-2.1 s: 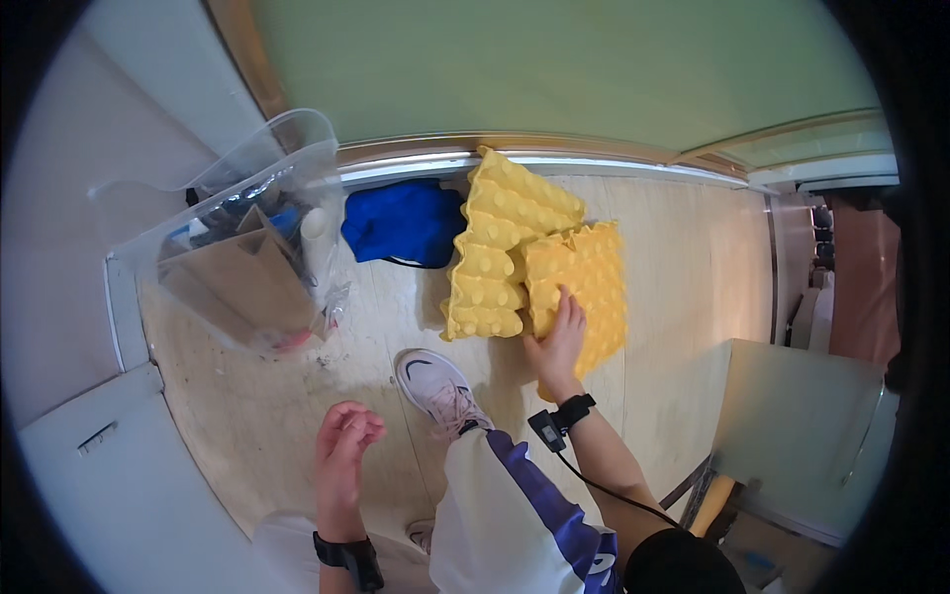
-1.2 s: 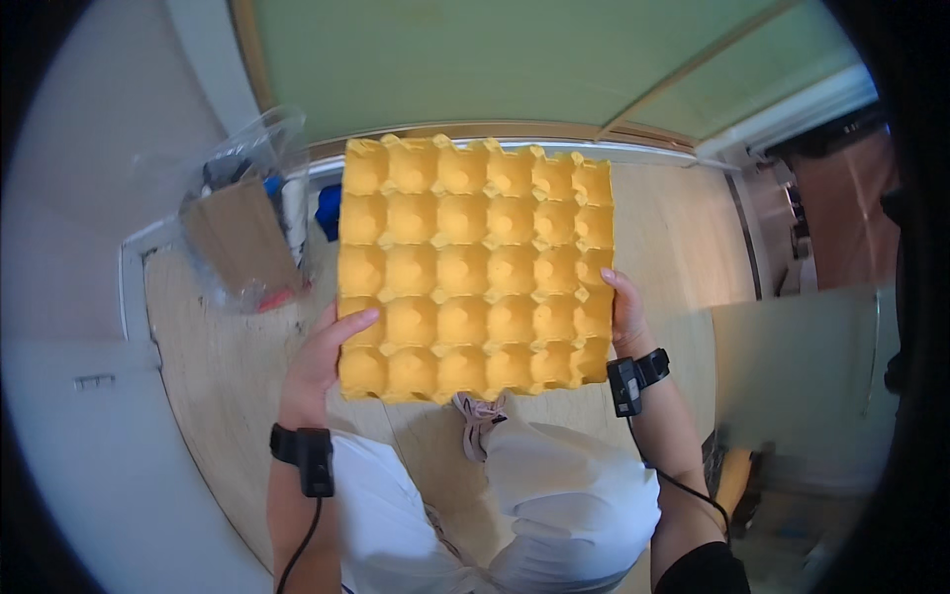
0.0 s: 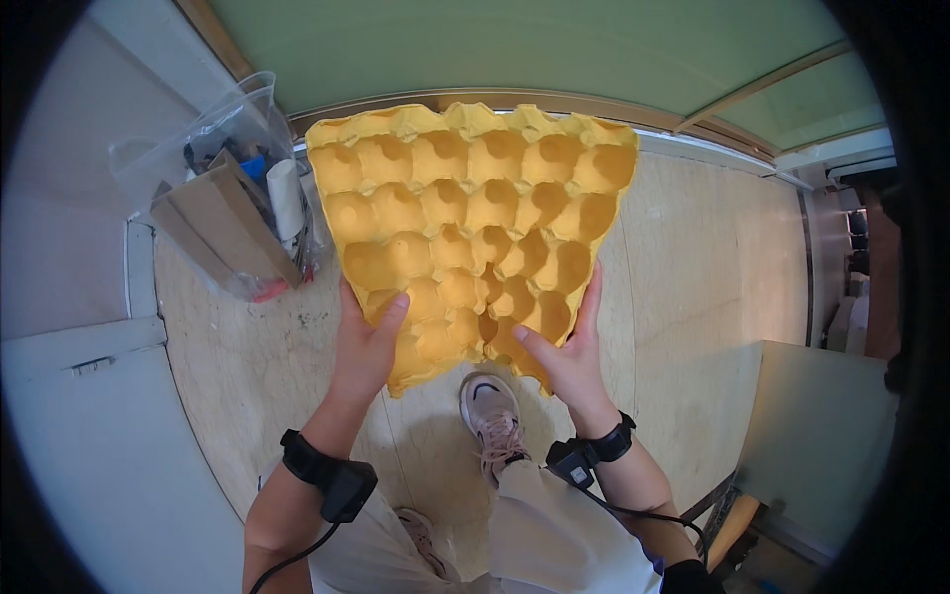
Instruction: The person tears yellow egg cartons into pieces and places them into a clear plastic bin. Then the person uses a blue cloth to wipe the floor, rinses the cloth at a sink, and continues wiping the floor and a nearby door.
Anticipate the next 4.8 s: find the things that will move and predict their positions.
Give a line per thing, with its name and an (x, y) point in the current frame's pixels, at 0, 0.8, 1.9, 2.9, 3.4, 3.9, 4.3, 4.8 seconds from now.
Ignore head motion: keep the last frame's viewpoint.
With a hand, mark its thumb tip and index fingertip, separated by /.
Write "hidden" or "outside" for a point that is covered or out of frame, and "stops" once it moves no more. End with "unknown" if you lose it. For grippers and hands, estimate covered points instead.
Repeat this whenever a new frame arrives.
golden yellow egg carton: (472, 245) (402, 265) (463, 288) (588, 286) (481, 273) (512, 276) (509, 272) (374, 375)
clear plastic bag of trash: (226, 200) (226, 200) (226, 200) (226, 200) (226, 200) (222, 214) (152, 312) (215, 344)
left hand: (401, 297)/(368, 260) (427, 311)/(385, 271) (360, 315)/(376, 289) (352, 316)/(355, 269) (379, 316)/(366, 254) (130, 211)/(138, 242) (88, 282)/(80, 300) (276, 381)/(266, 351)
right hand: (525, 332)/(589, 259) (424, 382)/(426, 286) (569, 319)/(531, 295) (604, 336)/(600, 311) (522, 331)/(526, 295) (563, 330)/(556, 318) (562, 328)/(556, 317) (441, 375)/(440, 374)

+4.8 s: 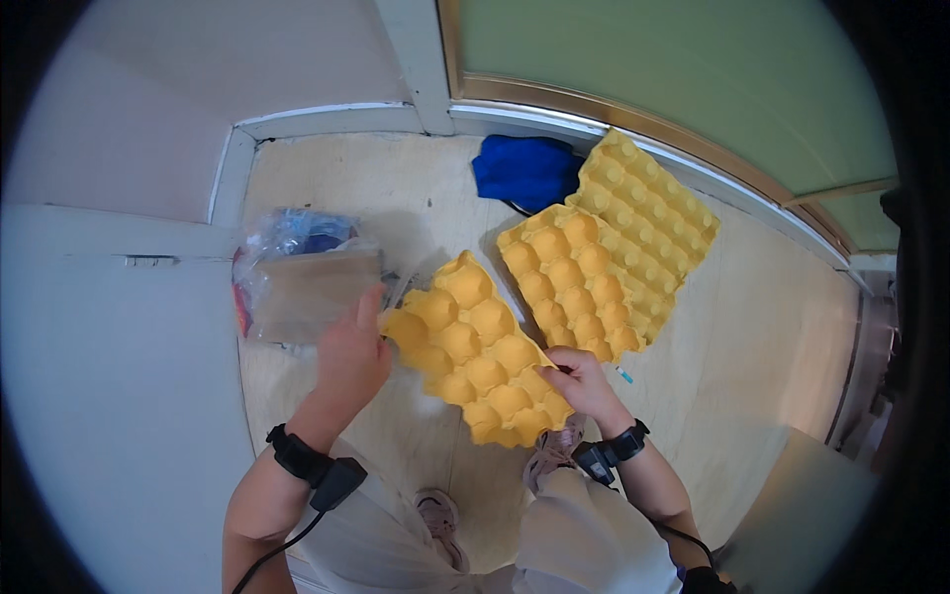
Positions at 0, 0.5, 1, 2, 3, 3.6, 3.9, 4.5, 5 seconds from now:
golden yellow egg carton: (475, 353) (424, 367) (384, 333) (379, 328) (459, 354) (459, 354) (495, 403) (463, 354) (472, 327)
golden yellow egg carton half: (567, 285) (567, 285) (567, 285) (567, 285) (566, 294) (431, 355) (441, 352) (450, 344) (468, 324)
pale yellow egg carton: (646, 230) (646, 230) (646, 230) (646, 230) (646, 230) (646, 230) (646, 230) (646, 230) (616, 237)
clear plastic bag of trash: (309, 279) (293, 277) (282, 282) (295, 266) (292, 289) stops
left hand: (381, 337)/(384, 305) (356, 330)/(353, 321) (369, 374)/(366, 353) (372, 352)/(368, 321) (381, 411)/(370, 377) (432, 407)/(437, 388) (453, 398)/(450, 391) (435, 384)/(431, 383) (490, 352)/(481, 343)
right hand: (541, 370)/(539, 369) (470, 349)/(464, 347) (443, 321)/(438, 320) (457, 356)/(455, 328) (618, 300)/(622, 284) (523, 348)/(516, 331) (515, 345)/(510, 325) (517, 346)/(519, 323) (669, 212)/(691, 184)

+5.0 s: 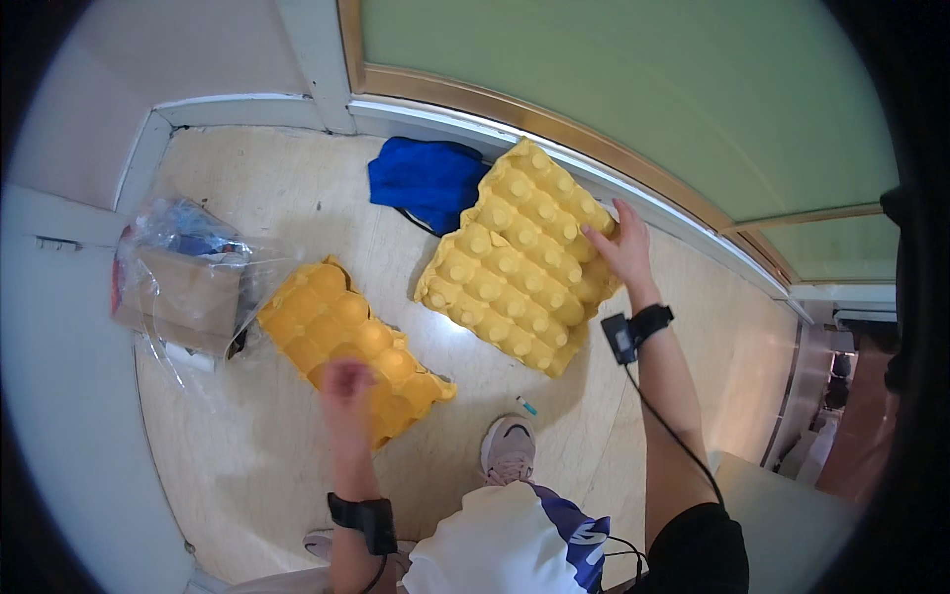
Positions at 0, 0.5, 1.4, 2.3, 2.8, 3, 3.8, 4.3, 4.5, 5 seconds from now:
pale yellow egg carton: (522, 255) (540, 246) (384, 272) (312, 300) (373, 285) (378, 300) (320, 281) (312, 300) (328, 298) (322, 282)
left hand: (369, 374)/(360, 363) (448, 365)/(416, 328) (331, 335)/(306, 305) (329, 338)/(290, 322) (304, 351)/(287, 316) (284, 362)/(294, 323) (318, 379)/(307, 335) (257, 397)/(252, 359) (268, 390)/(262, 353) (287, 396)/(272, 353)
right hand: (586, 231)/(616, 204) (646, 255)/(638, 236) (490, 275)/(504, 218) (407, 326)/(392, 278) (472, 259)/(474, 210) (503, 260)/(494, 225) (429, 366)/(392, 328) (460, 340)/(447, 352) (445, 343)/(426, 299) (405, 341)/(418, 284)

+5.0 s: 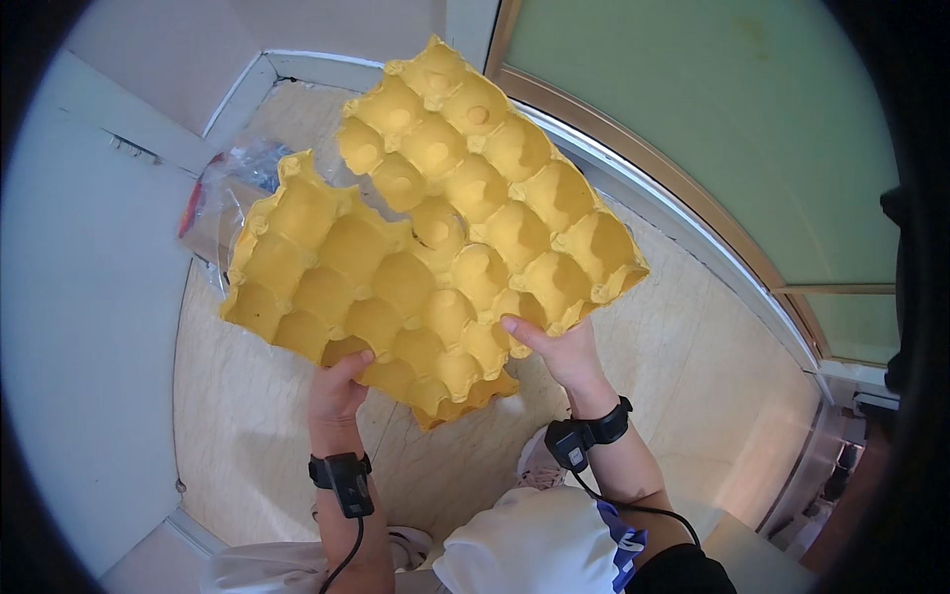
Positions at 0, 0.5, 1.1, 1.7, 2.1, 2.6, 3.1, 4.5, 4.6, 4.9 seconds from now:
pale yellow egg carton: (430, 252) (436, 275) (450, 291) (430, 291) (385, 349) (441, 321) (439, 313) (276, 334) (290, 333) (392, 308)
left hand: (363, 355)/(353, 311) (396, 339)/(381, 301) (355, 384)/(341, 320) (395, 331)/(381, 300) (325, 350)/(333, 323) (400, 344)/(388, 320) (465, 357)/(441, 314) (248, 365)/(238, 352) (260, 362)/(247, 349) (368, 347)/(356, 331)
right hand: (505, 323)/(524, 274) (514, 327)/(525, 298) (623, 303)/(558, 292) (504, 383)/(482, 308) (473, 390)/(469, 312) (567, 309)/(534, 314) (552, 351)/(546, 315) (651, 354)/(653, 340) (651, 359)/(661, 347) (535, 386)/(533, 346)

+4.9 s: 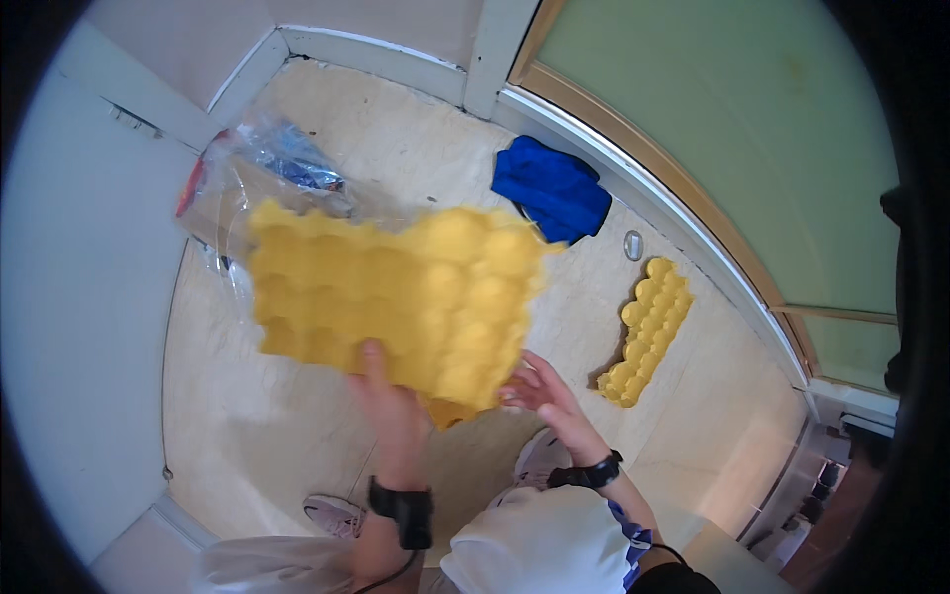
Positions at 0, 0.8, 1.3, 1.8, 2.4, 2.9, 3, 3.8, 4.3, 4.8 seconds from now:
pale yellow egg carton: (404, 304) (432, 323) (486, 319) (502, 313) (500, 320) (500, 320) (500, 320) (498, 307) (500, 320) (484, 329)
narrow yellow egg carton strip: (649, 330) (649, 330) (649, 330) (649, 330) (649, 330) (657, 320) (654, 294) (525, 305) (520, 318) (507, 326)
left hand: (375, 344)/(361, 326) (402, 353)/(358, 326) (472, 363)/(442, 331) (488, 372)/(462, 337) (469, 367)/(456, 343) (432, 346)/(424, 331) (430, 351)/(418, 334) (506, 345)/(511, 308) (459, 340)/(426, 316) (311, 315)/(300, 288)
right hand: (544, 390)/(542, 349) (476, 251)/(480, 227) (545, 316)/(534, 310) (507, 337)/(519, 271) (609, 338)/(657, 313) (626, 359)/(667, 335) (616, 365)/(659, 324) (516, 369)/(544, 314) (546, 372)/(554, 335) (544, 401)/(535, 348)

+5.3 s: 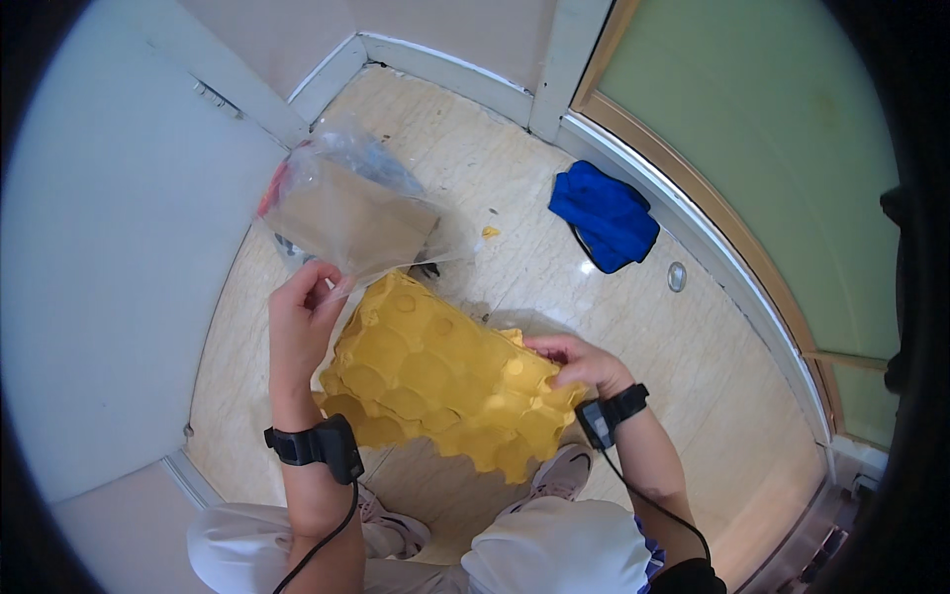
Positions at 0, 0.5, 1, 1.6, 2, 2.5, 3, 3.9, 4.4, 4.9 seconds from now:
pale yellow egg carton: (442, 379) (469, 329) (461, 332) (470, 322) (446, 324) (448, 297) (419, 326) (439, 288) (461, 284) (422, 271)
narrow yellow egg carton strip: (453, 364) (483, 317) (477, 319) (488, 311) (463, 313) (469, 295) (436, 314) (471, 274) (490, 277) (449, 260)
clear plastic bag of trash: (353, 208) (347, 215) (342, 210) (340, 207) (337, 204) (333, 221) (284, 293) (347, 185) (421, 170) (374, 211)
left hand: (345, 284)/(336, 284) (342, 316)/(343, 292) (331, 333)/(317, 314) (333, 326)/(318, 298) (333, 309)/(336, 289) (360, 330)/(367, 301) (356, 291)/(343, 241) (447, 312)/(449, 291) (381, 299)/(376, 276) (429, 325)/(431, 298)
right hand: (551, 389)/(516, 345) (566, 350)/(526, 316) (557, 364)/(522, 327) (554, 354)/(522, 328) (535, 352)/(509, 315) (534, 340)/(509, 303) (494, 345)/(468, 303) (530, 335)/(505, 283) (541, 342)/(527, 293) (499, 317)/(488, 274)

